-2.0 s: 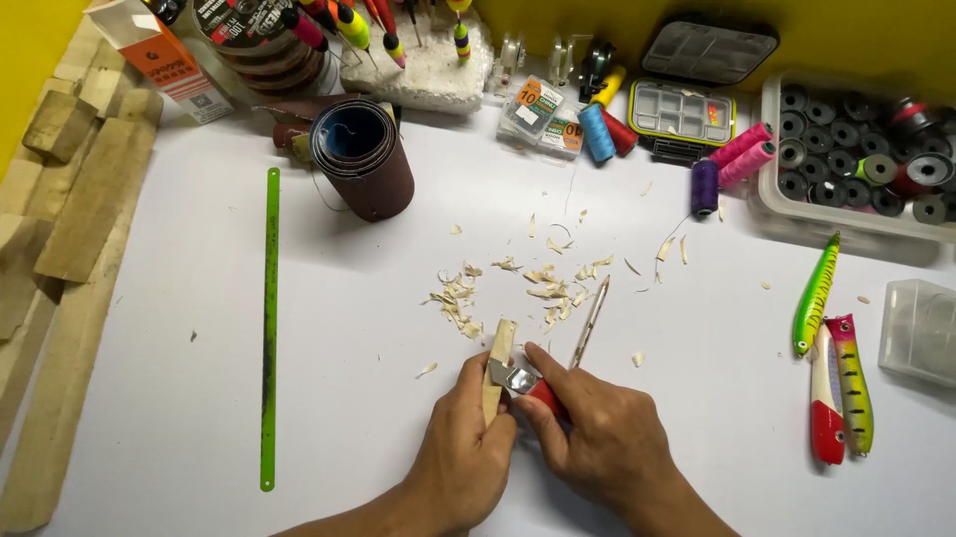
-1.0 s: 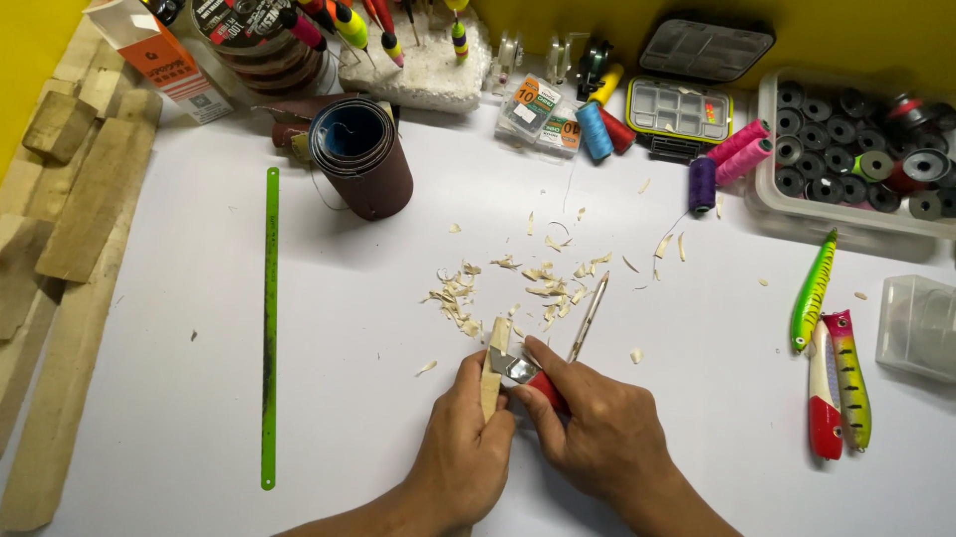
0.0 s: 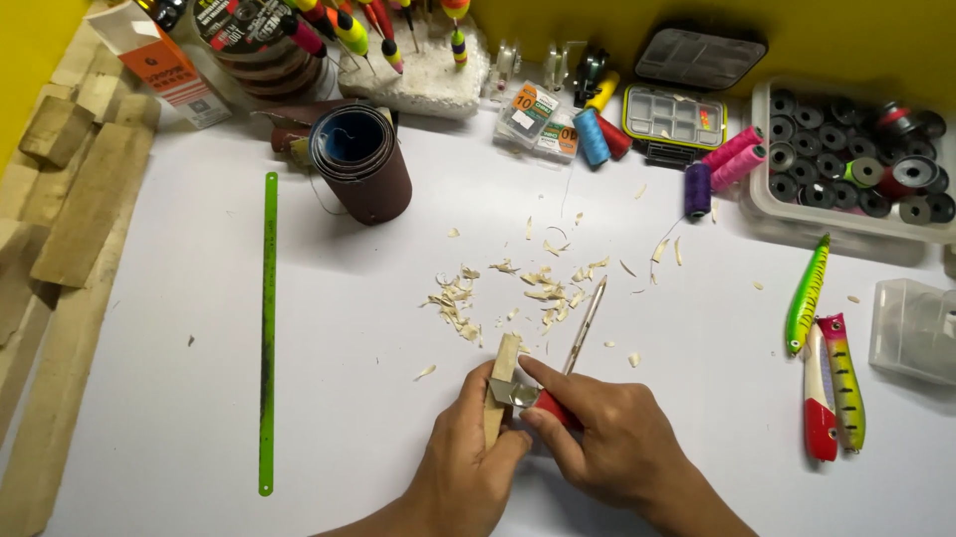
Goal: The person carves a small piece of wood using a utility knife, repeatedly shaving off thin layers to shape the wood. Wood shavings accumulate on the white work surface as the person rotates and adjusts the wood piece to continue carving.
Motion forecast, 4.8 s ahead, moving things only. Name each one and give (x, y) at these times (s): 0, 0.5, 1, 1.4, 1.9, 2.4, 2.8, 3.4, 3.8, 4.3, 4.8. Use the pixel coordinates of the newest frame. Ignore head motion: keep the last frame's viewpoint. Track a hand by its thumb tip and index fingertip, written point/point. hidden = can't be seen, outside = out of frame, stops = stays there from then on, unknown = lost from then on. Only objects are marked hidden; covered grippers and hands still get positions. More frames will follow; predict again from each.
red utility knife: (544, 401) (539, 389) (537, 386) (543, 397) (545, 402) (553, 402) (547, 391) (558, 367) (555, 394) (566, 373) (561, 378)
left hand: (517, 429)/(523, 366) (514, 407)/(525, 369) (511, 402)/(522, 362) (509, 422)/(527, 380) (512, 412)/(538, 376) (517, 411)/(540, 365) (513, 406)/(535, 364) (522, 421)/(527, 363) (522, 414)/(533, 359) (525, 428)/(536, 375) (530, 425)/(514, 357)
right hand: (533, 416)/(525, 363) (527, 398)/(535, 350) (522, 395)/(535, 347) (532, 412)/(530, 358) (534, 415)/(536, 361) (544, 416)/(540, 362) (534, 405)/(543, 354) (548, 376)/(559, 334) (544, 409)/(542, 356) (559, 383)/(559, 338) (554, 390)/(557, 341)

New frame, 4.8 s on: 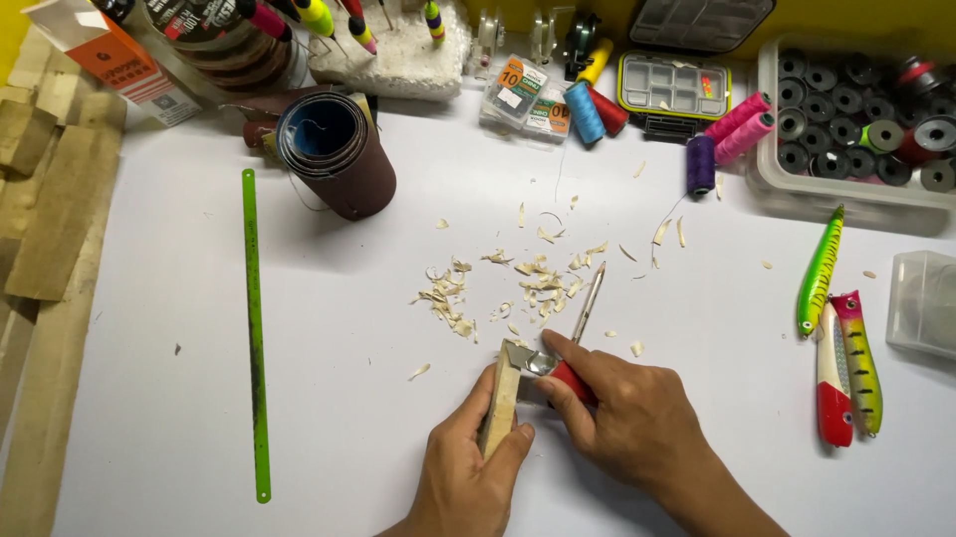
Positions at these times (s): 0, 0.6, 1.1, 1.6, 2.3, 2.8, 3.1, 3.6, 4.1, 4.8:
light wooden stick: (502, 401) (498, 400) (506, 402) (499, 414) (513, 425) (494, 391) (435, 378) (487, 395) (519, 418) (485, 379)
red utility knife: (557, 373) (554, 373) (574, 364) (616, 350) (601, 359) (636, 343) (628, 344) (631, 347) (606, 356) (538, 405)
pencil: (587, 310) (587, 310) (600, 321) (581, 320) (581, 320) (581, 320) (581, 320) (581, 320) (581, 320) (590, 331)
left hand: (525, 425)/(507, 353) (524, 423)/(499, 353) (526, 433)/(520, 360) (515, 413)/(530, 402) (530, 406)/(520, 446) (454, 427)/(495, 360) (439, 390)/(475, 353) (457, 425)/(491, 362) (525, 423)/(551, 402) (500, 403)/(517, 349)
right hand: (549, 386)/(551, 335) (544, 386)/(549, 336) (567, 374)/(566, 328) (580, 365)/(565, 342) (570, 388)/(563, 403) (601, 361)/(598, 366) (591, 372)/(582, 367) (590, 370)/(582, 368) (570, 380)/(557, 389) (530, 427)/(534, 356)

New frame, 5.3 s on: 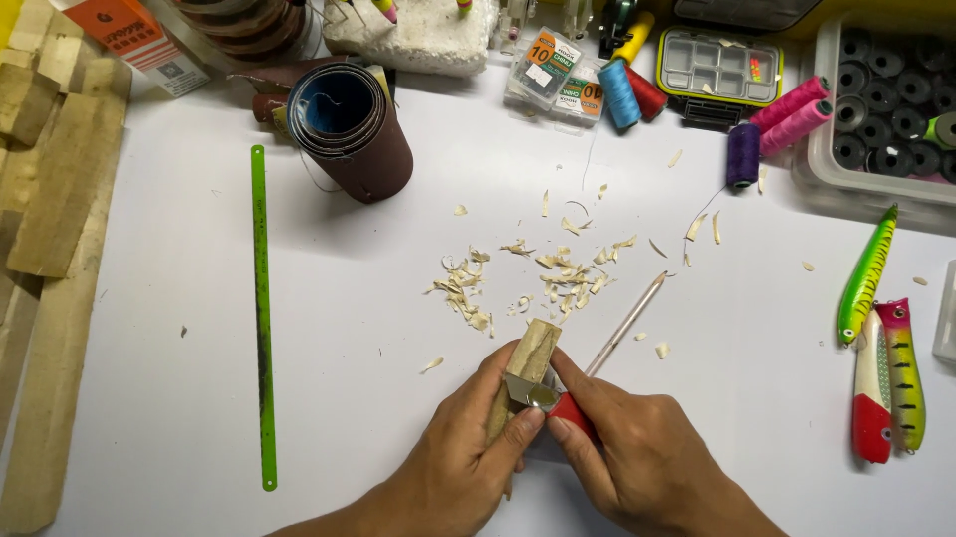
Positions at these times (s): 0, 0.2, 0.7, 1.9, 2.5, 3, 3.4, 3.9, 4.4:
light wooden stick: (518, 382) (521, 382) (516, 374) (506, 367) (511, 368) (518, 359) (523, 351) (514, 358) (508, 363)
red utility knife: (559, 406) (558, 403) (550, 390) (559, 385) (552, 388) (559, 381) (566, 376) (559, 386) (552, 390)
left hand: (536, 407)/(543, 341) (538, 407)/(547, 351) (526, 387)/(500, 410) (525, 390)/(497, 396) (527, 386)/(493, 414) (533, 376)/(496, 400) (539, 368)/(498, 390) (542, 374)/(494, 400) (525, 384)/(500, 411)
right hand: (558, 427)/(560, 352) (557, 425)/(562, 353) (547, 408)/(556, 341) (558, 408)/(557, 346) (547, 409)/(550, 345) (555, 399)/(573, 338) (558, 390)/(581, 333) (556, 405)/(552, 347) (549, 406)/(542, 354)

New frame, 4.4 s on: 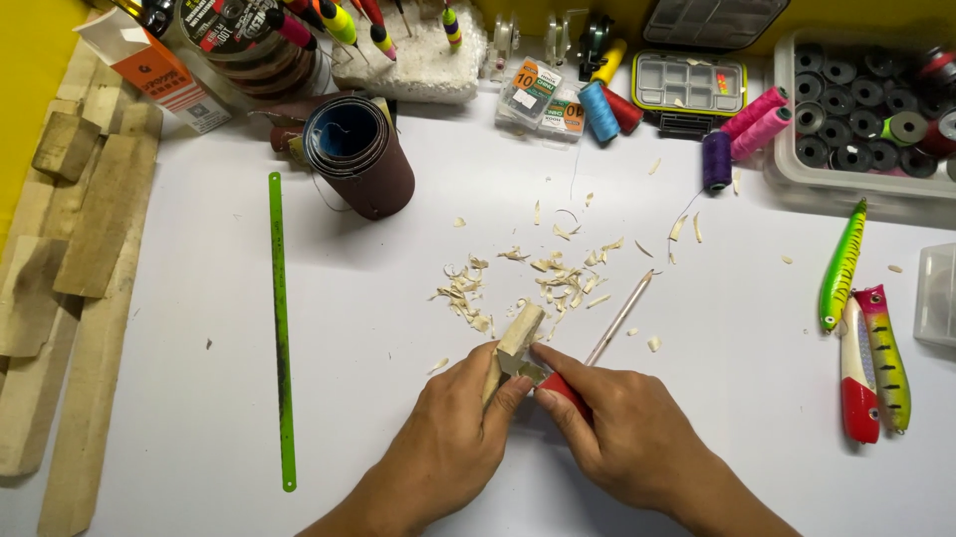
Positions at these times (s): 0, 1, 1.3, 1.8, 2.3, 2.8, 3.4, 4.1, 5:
light wooden stick: (505, 357) (511, 350) (485, 390) (521, 409) (462, 390) (434, 372) (499, 410) (529, 419) (497, 419)
red utility knife: (548, 382) (573, 354) (594, 361) (606, 354) (624, 349) (620, 345) (622, 351) (620, 345) (555, 400)
left hand: (521, 375)/(499, 402) (532, 356)/(489, 393) (512, 367)/(497, 396) (540, 469)/(540, 413) (477, 397)/(519, 355) (472, 379)/(506, 368) (518, 440)/(483, 398) (537, 472)/(538, 387) (508, 385)/(543, 371)
right hand: (545, 396)/(538, 350) (569, 369)/(574, 320) (564, 374)/(556, 327) (567, 369)/(559, 383) (582, 364)/(597, 387) (583, 362)/(587, 378) (586, 369)/(573, 370) (582, 359)/(578, 374) (552, 416)/(540, 371)

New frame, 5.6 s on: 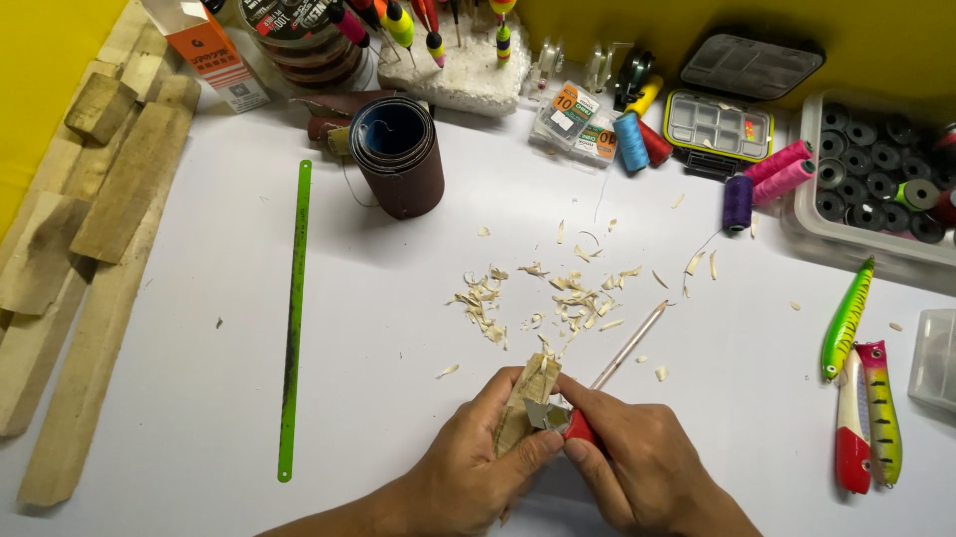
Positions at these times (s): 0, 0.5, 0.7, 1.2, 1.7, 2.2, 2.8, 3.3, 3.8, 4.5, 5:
light wooden stick: (520, 415) (515, 407) (511, 408) (503, 401) (505, 392) (507, 406) (516, 403) (511, 399) (513, 398) (511, 396) (521, 412)
red utility knife: (569, 422) (564, 422) (562, 417) (554, 402) (562, 380) (556, 423) (566, 422) (559, 411) (563, 418) (561, 406) (571, 427)
left hand: (561, 433)/(562, 406) (557, 427)/(526, 425) (557, 418)/(537, 420) (548, 388)/(519, 426) (551, 380)/(537, 414) (527, 444)/(526, 374) (557, 427)/(559, 399) (556, 408)/(538, 421) (551, 417)/(542, 369) (550, 402)/(528, 426) (552, 435)/(541, 422)
right hand: (574, 441)/(561, 381) (566, 438)/(557, 378) (561, 434)/(560, 373) (549, 418)/(558, 365) (556, 400)/(560, 348) (555, 442)/(540, 370) (565, 440)/(561, 377) (554, 425)/(557, 369) (560, 435)/(548, 374) (557, 421)/(559, 361) (564, 445)/(564, 360)

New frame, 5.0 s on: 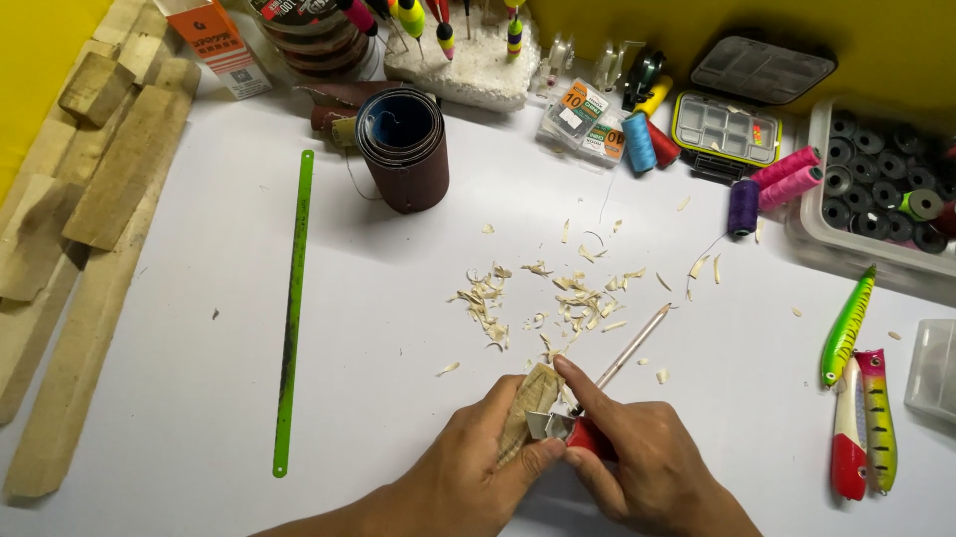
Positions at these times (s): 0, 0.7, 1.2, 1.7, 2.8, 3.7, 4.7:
left hand: (556, 439)/(544, 426) (551, 439)/(517, 439) (550, 428)/(512, 444) (546, 416)/(512, 445) (545, 425)/(543, 377) (550, 426)/(547, 411) (547, 432)/(524, 441)
right hand: (566, 449)/(568, 363) (565, 453)/(565, 376) (561, 440)/(561, 376) (555, 436)/(563, 363) (563, 439)/(550, 370) (563, 443)/(557, 378) (567, 446)/(572, 362)

